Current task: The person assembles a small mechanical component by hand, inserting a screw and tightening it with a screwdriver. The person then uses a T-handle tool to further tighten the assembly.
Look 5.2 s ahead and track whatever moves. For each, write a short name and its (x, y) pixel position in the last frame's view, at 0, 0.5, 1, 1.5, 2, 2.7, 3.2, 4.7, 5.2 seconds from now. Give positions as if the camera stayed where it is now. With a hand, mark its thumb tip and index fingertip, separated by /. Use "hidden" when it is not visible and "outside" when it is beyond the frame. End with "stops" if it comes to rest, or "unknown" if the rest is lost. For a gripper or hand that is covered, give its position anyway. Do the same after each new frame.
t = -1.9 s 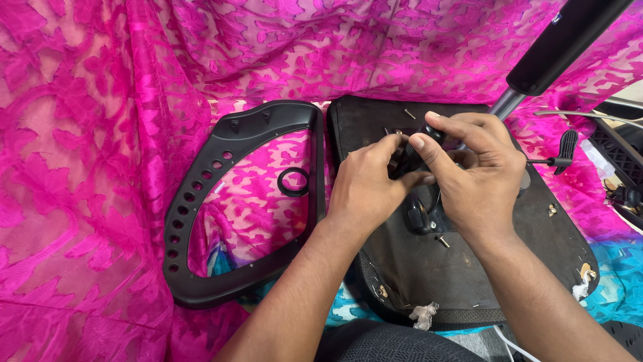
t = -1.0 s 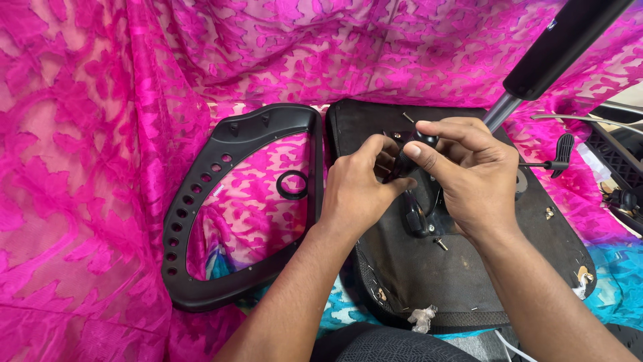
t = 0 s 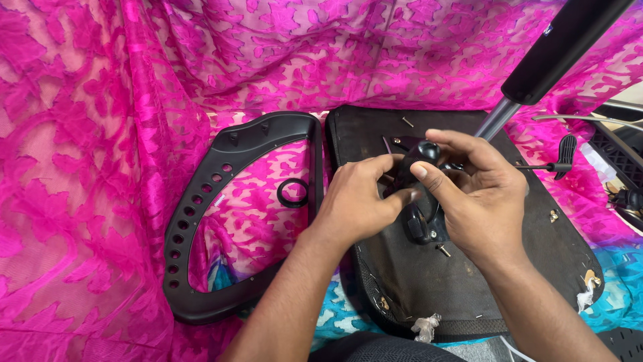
left hand: (413, 196)/(405, 163) (411, 200)/(406, 168) (414, 204)/(403, 174) (406, 203)/(401, 166) (413, 202)/(398, 171) (408, 198)/(392, 177) (404, 200)/(393, 179) (403, 199)/(395, 166) (402, 197)/(387, 177)
right hand: (420, 169)/(431, 138) (424, 171)/(435, 143) (427, 168)/(437, 146) (424, 168)/(434, 140) (420, 168)/(437, 140) (418, 156)/(428, 136) (414, 161)/(429, 137) (419, 159)/(426, 132) (408, 163)/(416, 137)

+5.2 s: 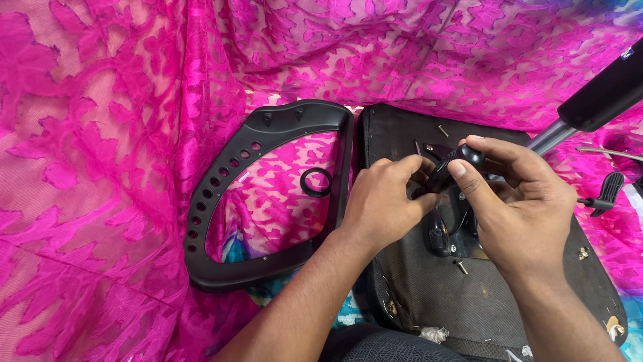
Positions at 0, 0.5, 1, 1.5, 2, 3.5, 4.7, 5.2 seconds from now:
left hand: (442, 201)/(428, 180) (437, 203)/(438, 167) (441, 201)/(430, 166) (444, 202)/(432, 171) (446, 206)/(430, 179) (441, 202)/(436, 172) (445, 202)/(439, 173) (447, 202)/(441, 169)
right hand: (457, 167)/(470, 143) (458, 168)/(465, 140) (461, 161)/(467, 138) (454, 161)/(468, 139) (458, 155)/(472, 141) (465, 160)/(480, 139) (473, 158)/(478, 136) (470, 156)/(476, 134)

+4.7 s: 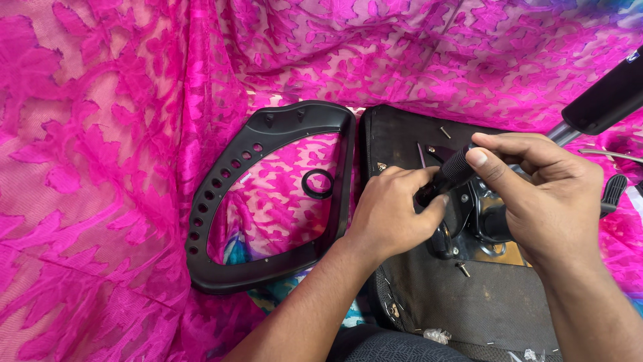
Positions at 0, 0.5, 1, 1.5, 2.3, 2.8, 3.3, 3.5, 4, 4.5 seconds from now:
left hand: (446, 202)/(441, 173) (449, 202)/(443, 169) (444, 198)/(436, 172) (448, 199)/(438, 176) (454, 198)/(451, 163) (454, 198)/(452, 167) (447, 201)/(445, 174) (446, 199)/(444, 169) (451, 204)/(446, 172) (454, 202)/(438, 172)
right hand: (474, 158)/(480, 136) (472, 156)/(478, 135) (478, 156)/(474, 135) (481, 165)/(477, 145) (483, 169)/(486, 147) (484, 171)/(493, 141) (479, 163)/(488, 142) (485, 162)/(487, 140) (478, 166)/(491, 147) (470, 163)/(487, 141)

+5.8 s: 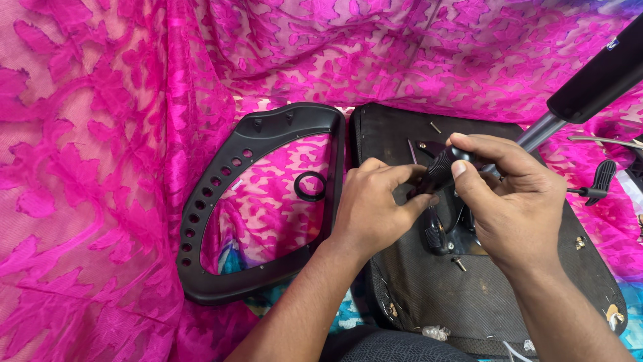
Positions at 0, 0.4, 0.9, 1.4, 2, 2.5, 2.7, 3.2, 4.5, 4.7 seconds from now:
right hand: (456, 165)/(458, 139) (446, 166)/(460, 139) (439, 169)/(458, 134) (442, 164)/(454, 134) (446, 165)/(456, 134) (456, 162)/(464, 132) (453, 161)/(467, 138) (446, 163)/(453, 132) (455, 162)/(464, 138) (455, 164)/(470, 142)

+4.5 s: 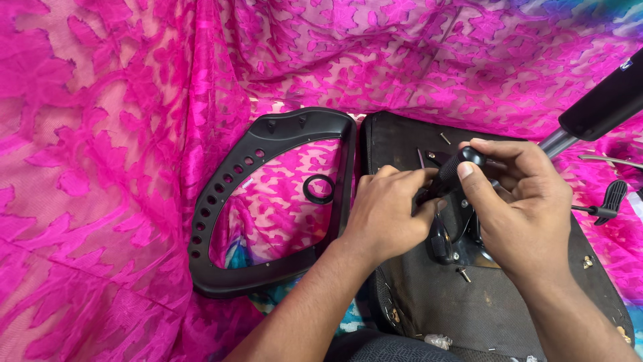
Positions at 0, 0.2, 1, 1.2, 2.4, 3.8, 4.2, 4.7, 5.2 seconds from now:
black-handled screwdriver with ribbed grip: (442, 180) (445, 182) (443, 184) (441, 185) (443, 186) (452, 184) (446, 189) stops
left hand: (439, 207)/(438, 180) (444, 206)/(437, 179) (448, 208)/(434, 180) (449, 208)/(443, 173) (444, 207)/(435, 184) (452, 206)/(449, 180) (454, 212)/(450, 175) (459, 217)/(452, 178) (457, 220)/(446, 188)
right hand: (466, 168)/(476, 145) (466, 170)/(481, 150) (464, 172)/(471, 147) (472, 171)/(475, 148) (463, 177)/(484, 153) (483, 178)/(489, 150) (477, 183)/(481, 153) stops

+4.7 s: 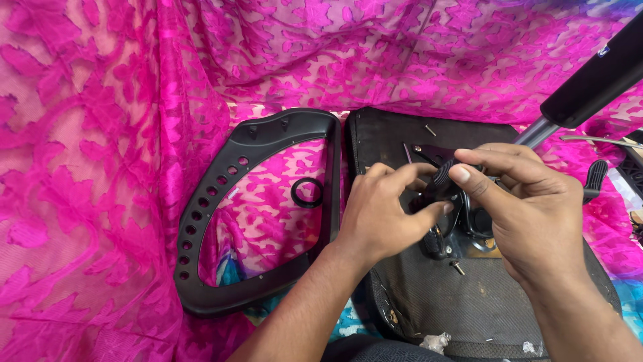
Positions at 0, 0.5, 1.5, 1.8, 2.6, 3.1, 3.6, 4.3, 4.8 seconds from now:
black-handled screwdriver with ribbed grip: (434, 188) (433, 186) (476, 181) (503, 179) (540, 175) (478, 156) (421, 127) (390, 122) (387, 118)
left hand: (444, 211)/(433, 173) (442, 214)/(429, 182) (372, 192)/(372, 182) (380, 215)/(379, 194) (444, 250)/(451, 238) (372, 234)/(363, 195) (381, 184)/(369, 158) (358, 169)/(362, 156) (358, 170)/(364, 155)
right hand: (458, 172)/(464, 148) (457, 174)/(464, 147) (495, 180)/(531, 143) (529, 172)/(565, 144) (580, 168)/(625, 140) (513, 149)/(543, 123) (436, 114)/(452, 82) (402, 111)/(408, 70) (385, 100)/(409, 61)

